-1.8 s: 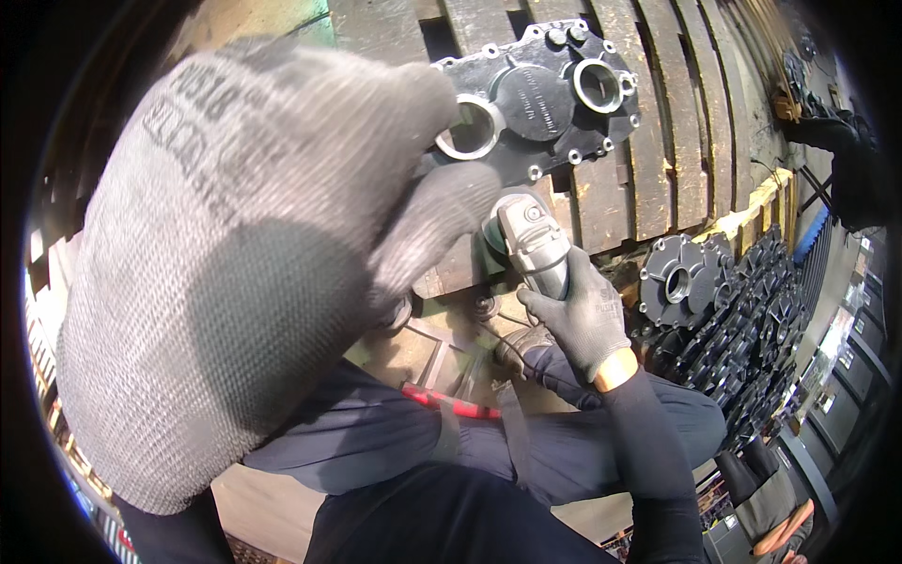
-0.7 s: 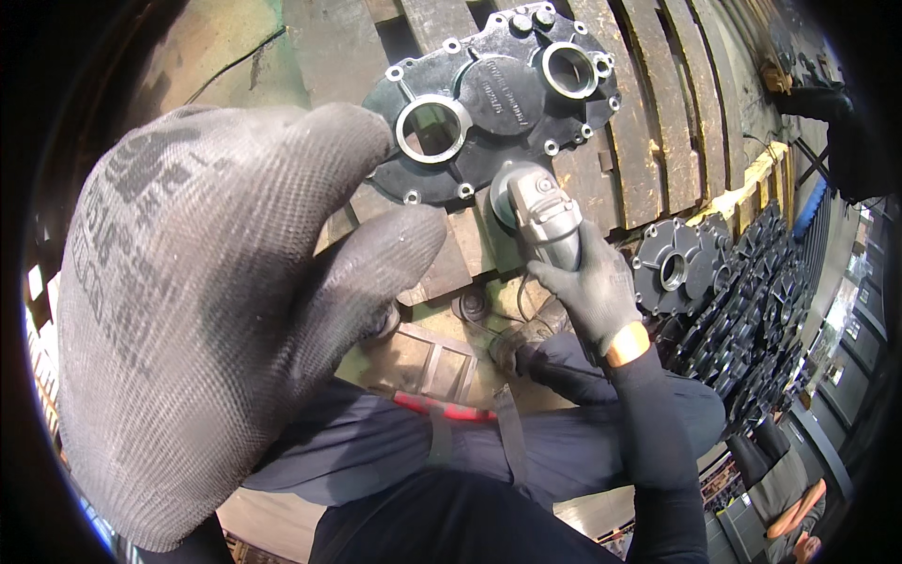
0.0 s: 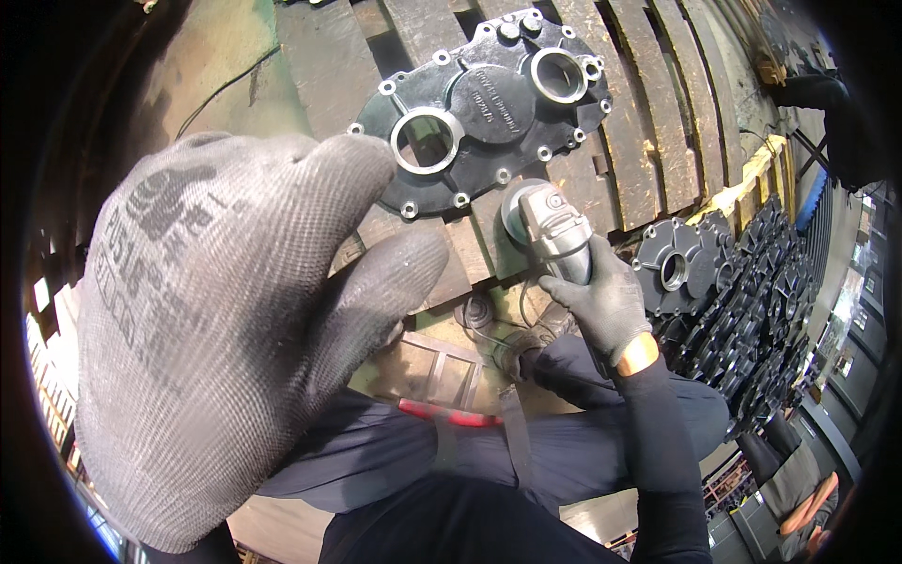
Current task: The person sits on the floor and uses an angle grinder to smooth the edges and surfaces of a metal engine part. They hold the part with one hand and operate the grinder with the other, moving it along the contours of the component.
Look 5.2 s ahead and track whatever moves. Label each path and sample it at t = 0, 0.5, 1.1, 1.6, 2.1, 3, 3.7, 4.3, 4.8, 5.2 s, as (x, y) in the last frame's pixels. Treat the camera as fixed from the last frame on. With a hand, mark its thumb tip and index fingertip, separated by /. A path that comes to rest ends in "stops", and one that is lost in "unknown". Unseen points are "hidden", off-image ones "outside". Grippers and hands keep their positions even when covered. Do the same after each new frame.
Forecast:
angle grinder: (564, 251) (595, 227) (593, 222) (586, 221) (599, 225) (647, 221) (615, 257) (610, 248) (611, 242) (612, 236)
dark metal engine cover with two bores: (490, 106) (490, 106) (490, 106) (490, 106) (490, 106) (489, 124) (507, 141) stops
left hand: (401, 259)/(357, 160) (431, 272)/(379, 171) (443, 257)/(395, 155) (455, 241)/(401, 148) (472, 248)/(432, 151) (549, 75)/(541, 42) (538, 71)/(539, 57) (432, 181)/(417, 143) (424, 171)/(407, 142) (430, 164)/(411, 138)
right hand: (546, 279)/(580, 248) (576, 253)/(607, 230) (574, 248)/(604, 221) (571, 245)/(598, 210) (582, 253)/(611, 221) (632, 252)/(653, 219) (602, 290)/(627, 257) (596, 277)/(625, 247) (599, 273)/(623, 241) (602, 274)/(625, 236)

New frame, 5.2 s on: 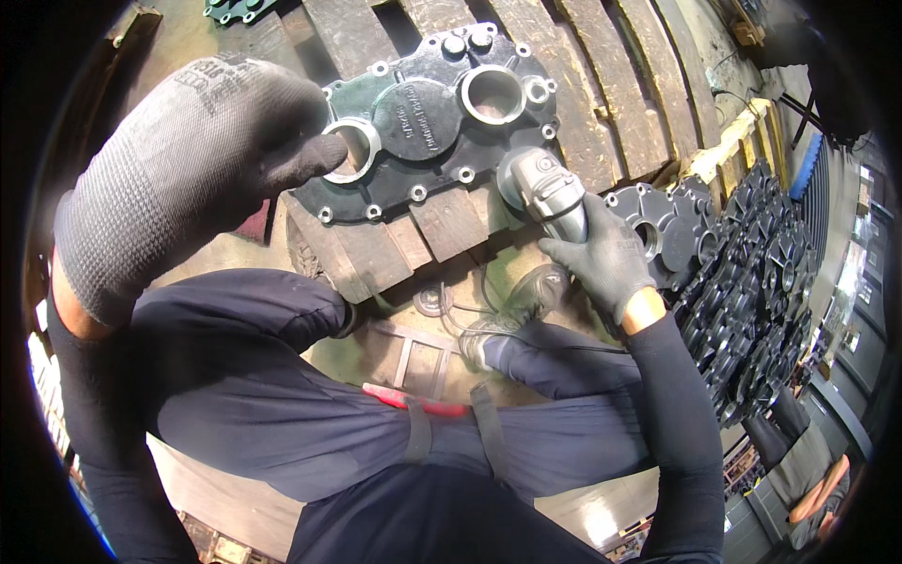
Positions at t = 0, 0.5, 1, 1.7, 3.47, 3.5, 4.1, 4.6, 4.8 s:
angle grinder: (560, 207) (563, 217) (603, 195) (602, 186) (762, 247) (758, 243) (736, 222) (718, 213) (707, 208)
dark metal engine cover with two bores: (417, 118) (417, 118) (417, 118) (417, 118) (411, 120) (411, 117) (407, 205) (387, 181) (394, 171)
left hand: (302, 152)/(290, 132) (309, 149)/(294, 127) (312, 156)/(301, 132) (324, 153)/(311, 131) (496, 148)/(498, 104) (491, 144)/(499, 106) (392, 184)/(368, 150) (306, 168)/(279, 166) (311, 153)/(295, 133)
right hand: (549, 249)/(576, 207) (551, 252)/(582, 222) (584, 222)/(613, 193) (584, 214)/(611, 189) (778, 226)/(753, 212) (774, 222)/(749, 211) (748, 200)/(731, 180) (730, 193)/(713, 177) (712, 188)/(700, 175)

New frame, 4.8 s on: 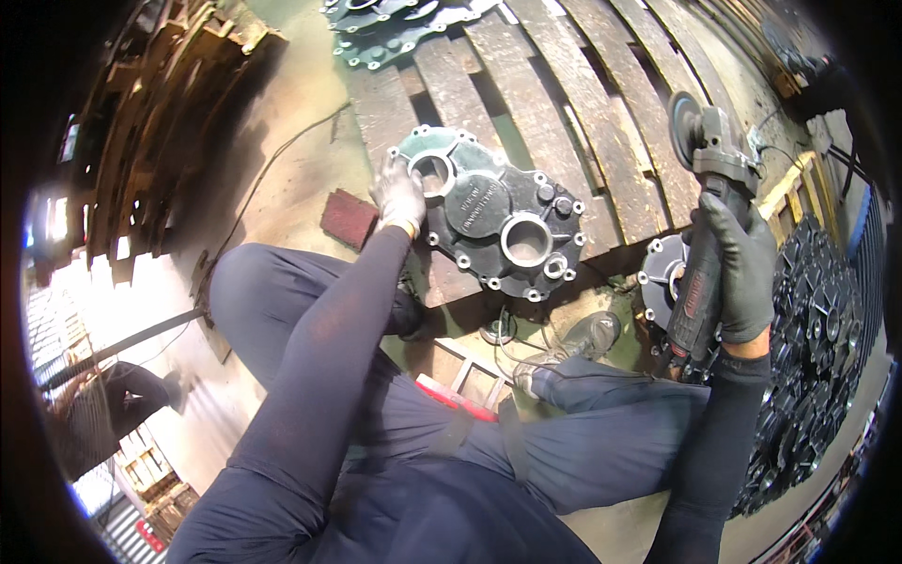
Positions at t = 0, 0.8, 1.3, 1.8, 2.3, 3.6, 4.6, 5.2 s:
angle grinder: (713, 221) (608, 281) (593, 299) (586, 296) (578, 291) (627, 272) (611, 260) (633, 257)
dark metal engine cover with two bores: (478, 206) (506, 149) stops
left hand: (413, 185)/(402, 167) (482, 85)/(490, 76) (470, 161)/(454, 141) (487, 170)/(467, 145) (487, 173)/(467, 154) (487, 189)/(471, 164) (498, 192)/(489, 165) (503, 201)/(492, 174)
right hand: (709, 198)/(708, 197) (596, 313)/(619, 276) (579, 328)/(608, 302) (576, 323)/(603, 296) (568, 321)/(595, 295) (611, 301)/(637, 270) (597, 290)/(623, 260) (614, 284)/(640, 257)

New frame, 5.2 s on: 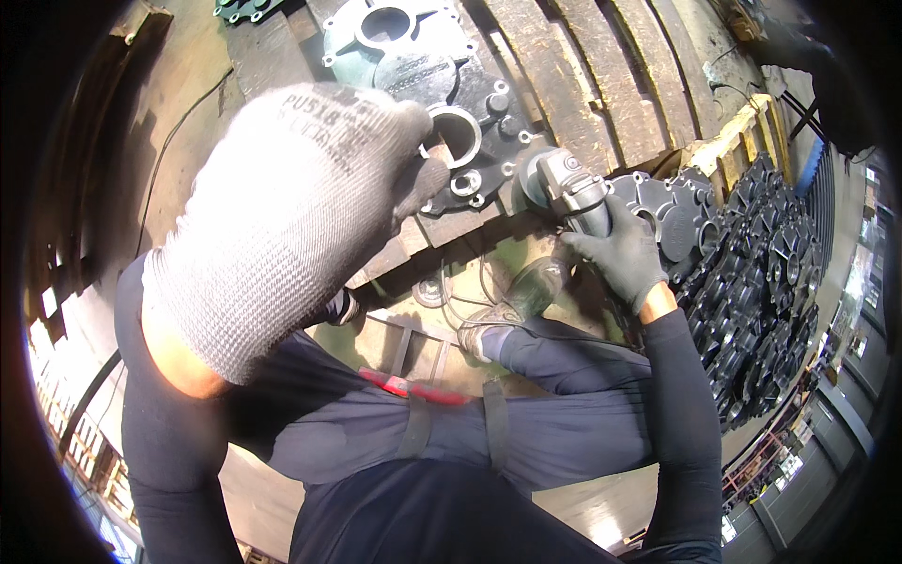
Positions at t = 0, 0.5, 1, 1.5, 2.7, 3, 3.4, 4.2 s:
angle grinder: (585, 206) (581, 189) (583, 177) (589, 186) (593, 184) (586, 187) (581, 190) (488, 159)
dark metal engine cover with two bores: (419, 82) (419, 82) (419, 82) (419, 82) (408, 82) (413, 82) (368, 86) (347, 94)
left hand: (425, 172)/(406, 134) (402, 181)/(391, 138) (401, 180)/(387, 134) (421, 174)/(404, 132) (456, 170)/(453, 163) (449, 173)/(451, 170) (364, 175)/(372, 170) (325, 115)/(294, 123)
right hand: (566, 239)/(591, 203) (563, 220)/(592, 188) (565, 211)/(592, 177) (573, 218)/(600, 183) (579, 215)/(604, 182) (574, 221)/(599, 185) (566, 226)/(593, 187) (479, 194)/(497, 150)

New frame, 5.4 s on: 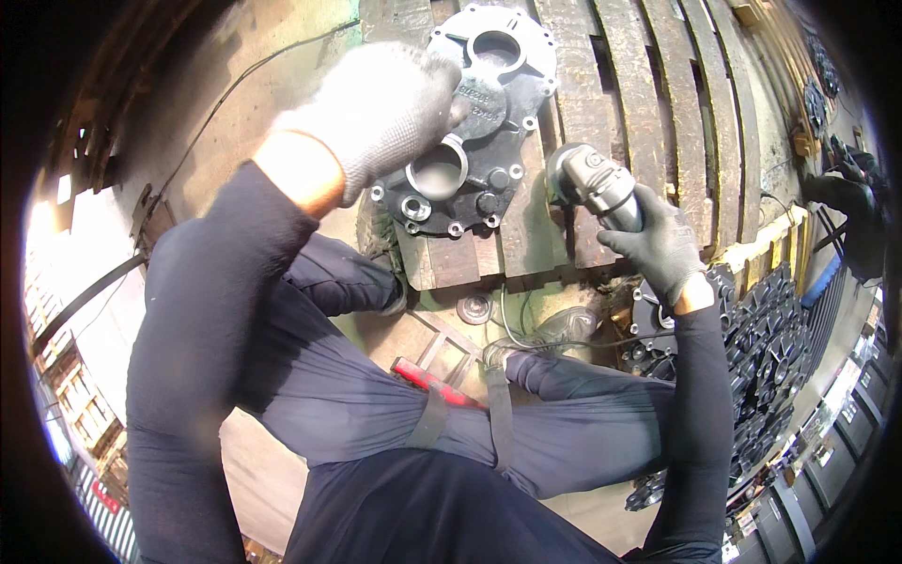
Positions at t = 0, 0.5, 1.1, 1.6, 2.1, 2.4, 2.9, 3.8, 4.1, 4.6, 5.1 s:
angle grinder: (615, 202) (682, 215) (675, 248) (635, 238) (632, 237) (590, 234) (564, 216) (559, 207) (557, 212) (613, 203) (601, 194)
dark metal engine cover with two bores: (476, 109) (480, 110) (507, 139) (518, 118) (476, 107) (536, 128) stops
left hand: (461, 106)/(435, 90) (503, 74)/(437, 49) (563, 106)/(559, 64) (495, 183)/(469, 148) (406, 153)/(408, 151) (486, 33)/(458, 25) (508, 75)/(503, 65) (526, 85)/(505, 62) (522, 69)/(503, 58) (535, 55)/(515, 53) (540, 63)/(533, 52)
right hand: (604, 233)/(625, 194) (664, 235)/(679, 210) (656, 269)/(675, 241) (615, 269)/(638, 232) (610, 269)/(634, 233) (574, 268)/(599, 231) (553, 251)/(576, 215) (545, 239)/(571, 202) (547, 246)/(571, 206) (592, 230)/(618, 198) (584, 222)/(610, 192)

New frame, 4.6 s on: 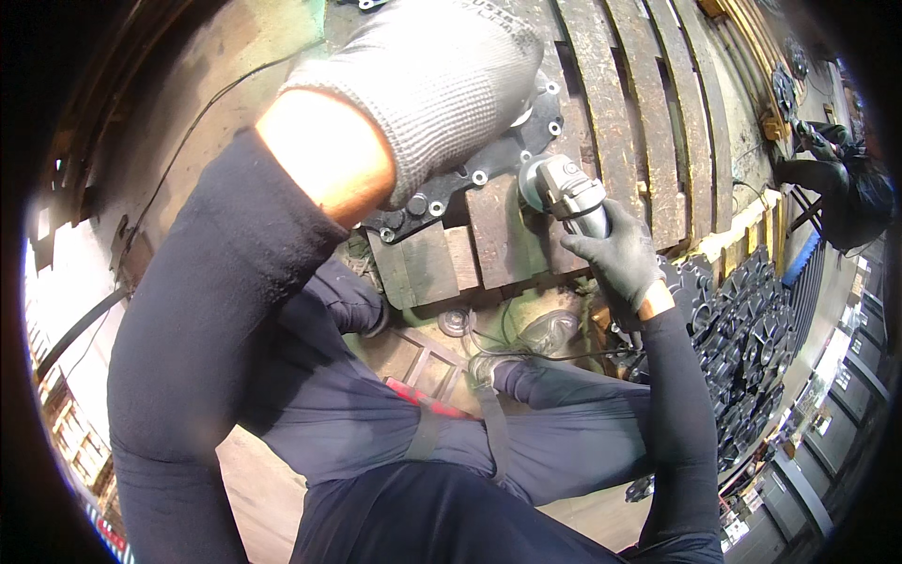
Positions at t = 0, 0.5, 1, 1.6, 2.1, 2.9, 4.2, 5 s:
angle grinder: (585, 209) (573, 201) (573, 201) (596, 217) (603, 196) (600, 175) (665, 196) (685, 249)
dark metal engine cover with two bores: (476, 158) (476, 158) (476, 158) (476, 158) (476, 158) (476, 158) (476, 158) (449, 167)
left hand: (501, 76)/(481, 74) (507, 85)/(499, 72) (503, 84)/(493, 72) (534, 92)/(509, 62) (525, 103)/(502, 73) (524, 98)/(500, 68) (508, 104)/(485, 83) (489, 191)/(498, 188)
right hand: (566, 238)/(590, 203) (557, 231)/(582, 198) (556, 231)/(581, 197) (578, 244)/(602, 211) (586, 223)/(607, 194) (584, 200)/(605, 175) (644, 211)/(658, 191) (670, 265)/(673, 241)

